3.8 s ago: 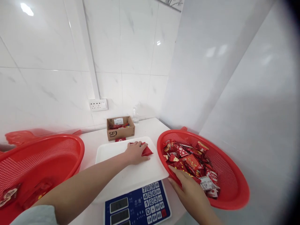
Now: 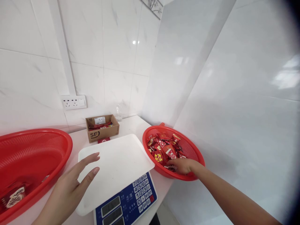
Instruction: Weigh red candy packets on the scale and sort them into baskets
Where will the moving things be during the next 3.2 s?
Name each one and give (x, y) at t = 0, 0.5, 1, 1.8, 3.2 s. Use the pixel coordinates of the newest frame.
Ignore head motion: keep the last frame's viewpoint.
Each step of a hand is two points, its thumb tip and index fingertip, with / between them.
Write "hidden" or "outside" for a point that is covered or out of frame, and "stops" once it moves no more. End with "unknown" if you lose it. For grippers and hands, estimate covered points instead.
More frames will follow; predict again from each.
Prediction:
silver-white candy packet: hidden hidden (177, 162) (106, 162) (106, 165)
red candy packet with white dots: hidden hidden (172, 152) (129, 146) (123, 162)
left hand: (96, 169)/(97, 157) (100, 172)/(101, 158) (101, 173)/(103, 159) (104, 178)/(109, 162) (99, 175)/(107, 168)
right hand: (176, 174)/(166, 168) (175, 173)/(168, 170) (174, 153)/(167, 149) (124, 150)/(124, 143) (167, 171)/(156, 166)

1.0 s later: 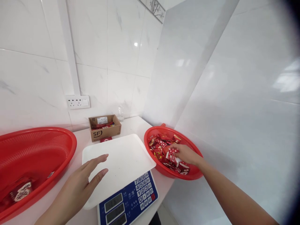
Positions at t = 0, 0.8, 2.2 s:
silver-white candy packet: (178, 161) (110, 160) (109, 162)
red candy packet with white dots: (172, 152) (131, 145) (125, 161)
left hand: (105, 170)/(106, 157) (107, 175)/(112, 160) (102, 172)/(109, 166)
right hand: (175, 153)/(168, 149) (127, 148)/(126, 142) (168, 171)/(157, 166)

